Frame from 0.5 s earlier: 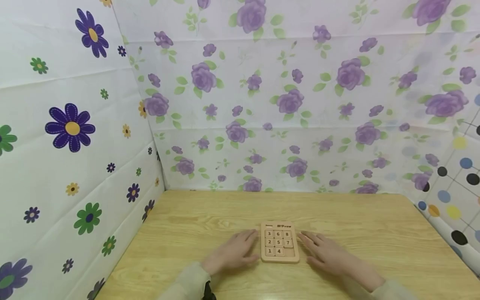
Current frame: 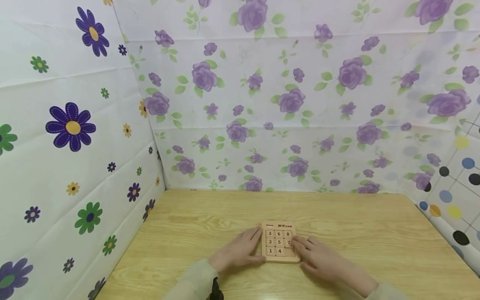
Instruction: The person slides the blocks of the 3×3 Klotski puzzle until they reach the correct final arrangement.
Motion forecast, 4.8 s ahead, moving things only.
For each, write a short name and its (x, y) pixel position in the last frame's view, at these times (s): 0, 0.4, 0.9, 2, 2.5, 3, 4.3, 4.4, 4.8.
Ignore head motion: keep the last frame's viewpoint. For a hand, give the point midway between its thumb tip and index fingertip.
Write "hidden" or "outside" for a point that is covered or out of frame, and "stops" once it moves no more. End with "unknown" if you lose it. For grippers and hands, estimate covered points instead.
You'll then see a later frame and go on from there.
wooden number 4 tile: (280, 251) (280, 251) (280, 251) (287, 251) (289, 251) (289, 251) hidden hidden hidden
right hand: (290, 248) (285, 254) (279, 259) (285, 258) (289, 259) (287, 258) (271, 259) stops

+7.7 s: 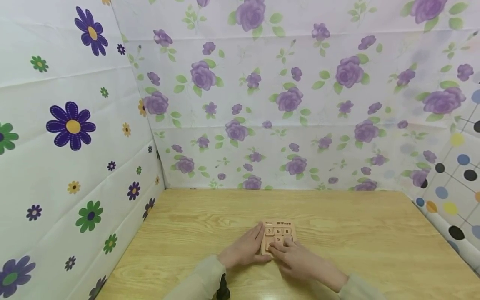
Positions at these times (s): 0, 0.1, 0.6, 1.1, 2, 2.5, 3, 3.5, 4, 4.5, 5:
right hand: (269, 254) (269, 255) (269, 251) (268, 240) (266, 243) (268, 244) (268, 245) (269, 242) (274, 237) stops

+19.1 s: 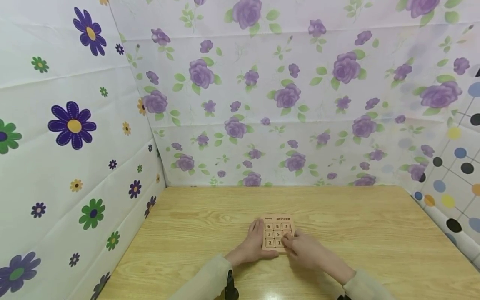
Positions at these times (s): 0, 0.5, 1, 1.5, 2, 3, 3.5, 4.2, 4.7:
wooden number 1 tile: (279, 242) (279, 243) (282, 243) (283, 243) (285, 243) stops
right hand: (280, 242) (277, 248) (278, 248) (284, 251) (288, 249) (292, 251) (293, 250) (277, 248) (272, 248)

